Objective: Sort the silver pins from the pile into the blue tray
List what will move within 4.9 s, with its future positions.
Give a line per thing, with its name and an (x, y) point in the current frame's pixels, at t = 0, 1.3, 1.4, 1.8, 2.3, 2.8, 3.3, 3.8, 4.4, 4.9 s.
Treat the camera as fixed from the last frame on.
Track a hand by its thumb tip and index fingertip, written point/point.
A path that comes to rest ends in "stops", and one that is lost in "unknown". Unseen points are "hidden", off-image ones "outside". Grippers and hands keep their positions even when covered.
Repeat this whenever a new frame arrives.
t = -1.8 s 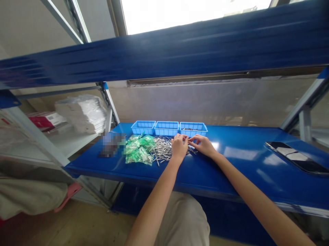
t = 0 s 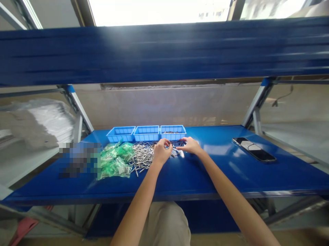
silver pin: hidden hidden hidden hidden (173, 145) (170, 142) (174, 141) (170, 127) hidden hidden
left hand: (170, 145)/(170, 144) (175, 151)/(174, 148) (176, 152)/(175, 150) (172, 147)/(176, 149) (167, 148)/(171, 145) (170, 143)/(171, 144) (175, 144)/(174, 145) (172, 146)/(172, 144) (171, 149)/(171, 147) (171, 149)/(169, 149)
right hand: (177, 148)/(179, 142) (174, 146)/(176, 142) (174, 146)/(175, 143) (173, 146)/(175, 145) (175, 146)/(175, 146) (172, 140)/(171, 140) (174, 138)/(174, 139) (176, 132)/(173, 129) (174, 146)/(176, 143) (174, 145)/(176, 146)

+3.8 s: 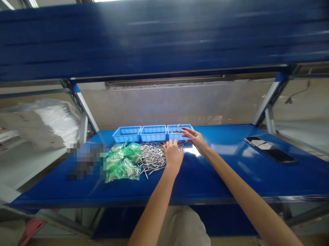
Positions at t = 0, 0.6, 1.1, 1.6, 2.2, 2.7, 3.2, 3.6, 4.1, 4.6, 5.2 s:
silver pin: hidden hidden (180, 146) (180, 144) (181, 142) (180, 140) (176, 141) (184, 136) hidden hidden hidden
left hand: (181, 147)/(180, 144) (179, 149)/(178, 148) (179, 149)/(177, 149) (179, 146)/(176, 148) (181, 148)/(181, 148) (180, 141)/(180, 144) (173, 138)/(174, 142) (173, 140)/(173, 140) (172, 142)/(169, 137) (172, 142)/(169, 137) (175, 148)/(174, 146)
right hand: (184, 131)/(181, 128) (182, 146)/(183, 144) (183, 146)/(184, 147) (182, 142)/(184, 145) (182, 140)/(185, 143) (181, 137)/(180, 141) (178, 141)/(178, 144) (185, 135)/(184, 137) (185, 135)/(183, 131) (173, 158)/(171, 145) (177, 147)/(175, 145)

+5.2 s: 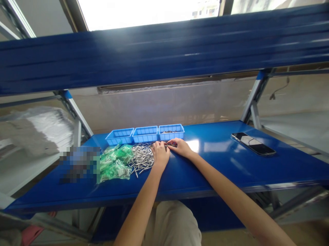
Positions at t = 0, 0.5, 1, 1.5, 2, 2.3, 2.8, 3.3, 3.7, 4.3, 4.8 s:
silver pin: (168, 145) (168, 143) (168, 139) (169, 140) (169, 138) (169, 140) (172, 134) (176, 136) hidden hidden hidden
left hand: (167, 148)/(166, 145) (166, 147)/(166, 144) (167, 142)/(167, 142) (169, 142)/(168, 143) (169, 140)/(168, 142) (171, 142)/(171, 144) (165, 139)/(166, 139) (165, 141)/(166, 139) (166, 142)/(168, 140) (169, 145)/(172, 145) (171, 146)/(173, 146)
right hand: (168, 147)/(167, 144) (169, 144)/(168, 144) (168, 140)/(167, 138) (170, 138)/(169, 136) (171, 137)/(169, 136) (170, 139)/(168, 138) (174, 133)/(173, 134) (176, 137)/(177, 139) (176, 133)/(174, 128) (174, 142)/(181, 142) (174, 144)/(181, 144)

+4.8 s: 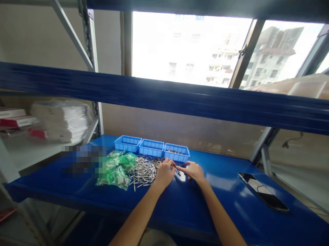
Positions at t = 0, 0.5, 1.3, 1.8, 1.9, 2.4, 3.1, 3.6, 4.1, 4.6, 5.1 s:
silver pin: hidden hidden hidden hidden hidden (176, 166) (176, 163) (176, 162) (177, 160) (177, 158) (173, 162)
left hand: (173, 167)/(175, 168) (173, 166)/(176, 167) (172, 166)/(175, 168) (173, 167)/(175, 168) (173, 166)/(175, 168) (173, 167)/(176, 168) (173, 166)/(176, 167) (175, 165)/(175, 166) (177, 165)/(176, 166) (175, 162)/(177, 163) (171, 158)/(172, 161)
right hand: (177, 166)/(183, 167) (176, 169)/(179, 169) (176, 167)/(176, 168) (176, 166)/(176, 166) (176, 167)/(176, 166) (175, 166)/(176, 167) (177, 161)/(177, 161) (177, 158)/(177, 159) (178, 156)/(178, 157) (178, 156)/(177, 157) (174, 163)/(173, 165)

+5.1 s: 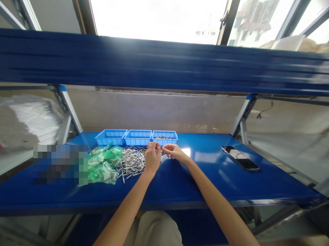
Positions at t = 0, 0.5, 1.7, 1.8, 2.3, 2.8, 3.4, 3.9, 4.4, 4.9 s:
silver pin: (161, 148) (161, 149) (169, 147) (170, 144) hidden hidden hidden hidden hidden hidden
left hand: (159, 144)/(161, 148) (160, 145)/(161, 148) (169, 154)/(170, 160) (170, 154)/(171, 161) (163, 149)/(164, 149) (159, 149)/(161, 148) (162, 152)/(165, 150) (164, 154)/(166, 152) (163, 149)/(163, 152) (159, 144)/(162, 149)
right hand: (162, 149)/(162, 151) (162, 152)/(161, 153) (169, 142)/(169, 145) (170, 140)/(170, 142) (168, 148)/(170, 147) (168, 151)/(169, 151) (169, 152)/(171, 152) (168, 147)/(170, 148) (164, 146)/(164, 146) (162, 149)/(161, 151)

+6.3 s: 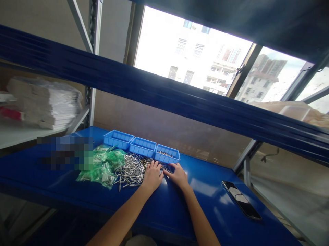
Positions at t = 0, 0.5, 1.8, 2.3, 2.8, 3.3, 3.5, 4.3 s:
silver pin: hidden (163, 168) (167, 164) (164, 163) (168, 162) (175, 155) hidden hidden
left hand: (162, 171)/(162, 166) (161, 171)/(162, 170) (163, 166)/(162, 163) (161, 160)/(162, 160) (167, 168)/(167, 168) (169, 176)/(171, 178) (169, 175)/(171, 177) (161, 165)/(161, 166)
right hand: (165, 170)/(168, 165) (165, 169)/(164, 167) (169, 160)/(166, 164) (165, 162)/(163, 167) (169, 158)/(166, 160) (176, 156)/(174, 154) (172, 157)/(171, 153) (164, 172)/(167, 168)

